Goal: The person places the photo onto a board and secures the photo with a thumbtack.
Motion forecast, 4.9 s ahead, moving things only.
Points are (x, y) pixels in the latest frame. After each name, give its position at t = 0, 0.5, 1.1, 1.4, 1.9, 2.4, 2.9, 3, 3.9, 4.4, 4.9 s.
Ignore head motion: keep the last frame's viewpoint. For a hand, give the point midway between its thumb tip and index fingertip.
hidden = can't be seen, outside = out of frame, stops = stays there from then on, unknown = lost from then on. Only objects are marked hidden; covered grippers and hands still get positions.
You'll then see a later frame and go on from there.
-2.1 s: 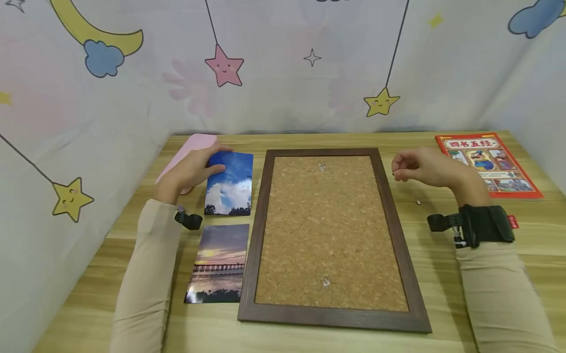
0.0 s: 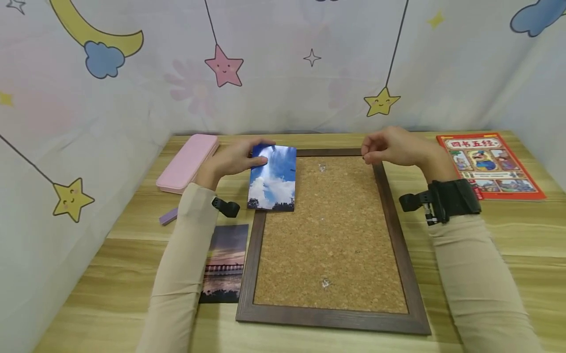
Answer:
blue sky photo: (272, 178) (287, 180) (303, 182) (309, 182) (315, 184) (319, 185) (322, 184) stops
small metal thumbtack: hidden hidden hidden hidden (340, 160) (336, 159) (326, 161) (326, 160) (321, 162) stops
left hand: (268, 152) (282, 154) (293, 158) (297, 160) (303, 163) (307, 164) stops
right hand: (358, 158) (351, 159) (344, 162) (342, 163) (337, 162) (331, 159) (322, 162) (321, 162) (317, 164) stops

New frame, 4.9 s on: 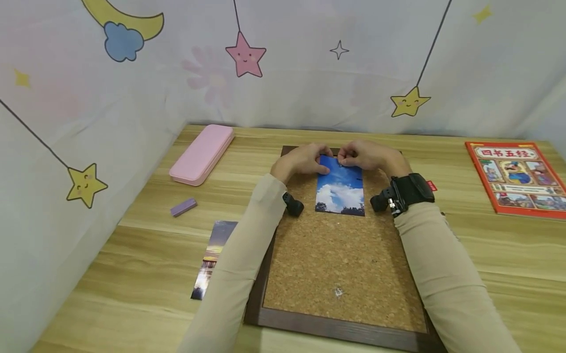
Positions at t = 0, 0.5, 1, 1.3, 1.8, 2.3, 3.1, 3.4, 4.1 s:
right hand: (335, 163) (334, 163) (334, 163) (334, 163) (334, 162) (333, 163) (334, 164) (335, 165) (348, 173)

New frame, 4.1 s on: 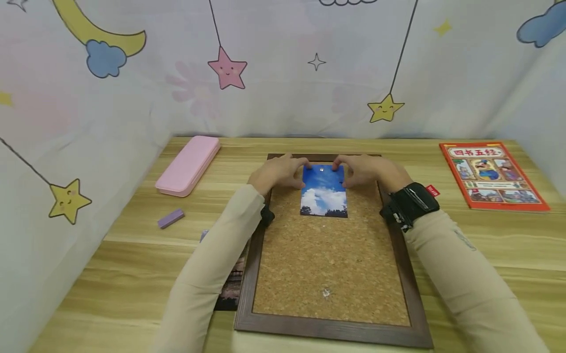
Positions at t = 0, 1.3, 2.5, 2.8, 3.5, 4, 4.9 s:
sunset pier photo: (233, 282) (233, 282) (233, 282) (219, 272) stops
left hand: (304, 177) (277, 196) (240, 217) (231, 226) (215, 234) (213, 236) (211, 229)
right hand: (331, 177) (360, 195) (389, 200) (403, 207) (411, 214) (414, 213) (409, 212)

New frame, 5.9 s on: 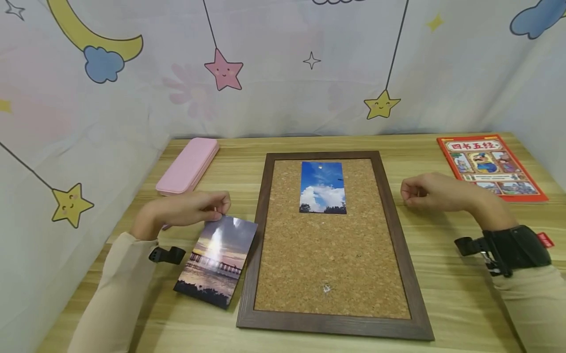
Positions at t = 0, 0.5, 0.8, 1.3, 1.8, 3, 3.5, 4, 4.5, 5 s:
sunset pier photo: (217, 261) (232, 258) (245, 257) (267, 257) (287, 256) (318, 258) (325, 258) stops
left hand: (219, 215) (232, 213) (241, 215) (260, 216) (276, 216) (303, 223) (307, 225) (307, 228) (306, 225) (304, 221)
right hand: (399, 203) (392, 199) (386, 197) (375, 194) (364, 192) (334, 202) (329, 211) (321, 221) stops

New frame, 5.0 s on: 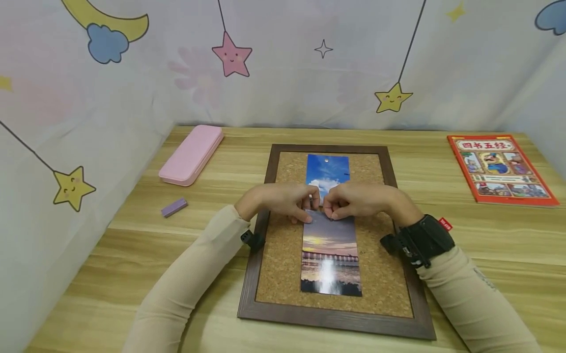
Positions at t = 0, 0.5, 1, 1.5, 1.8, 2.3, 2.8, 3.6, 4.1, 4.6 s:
left hand: (308, 214) (308, 213) (308, 214) (307, 215) (306, 214) (306, 215) (304, 215) (301, 212) (298, 203) (293, 191)
right hand: (326, 217) (326, 216) (325, 216) (322, 214) (322, 214) (322, 214) (323, 214) (326, 214) (333, 205) (347, 190)

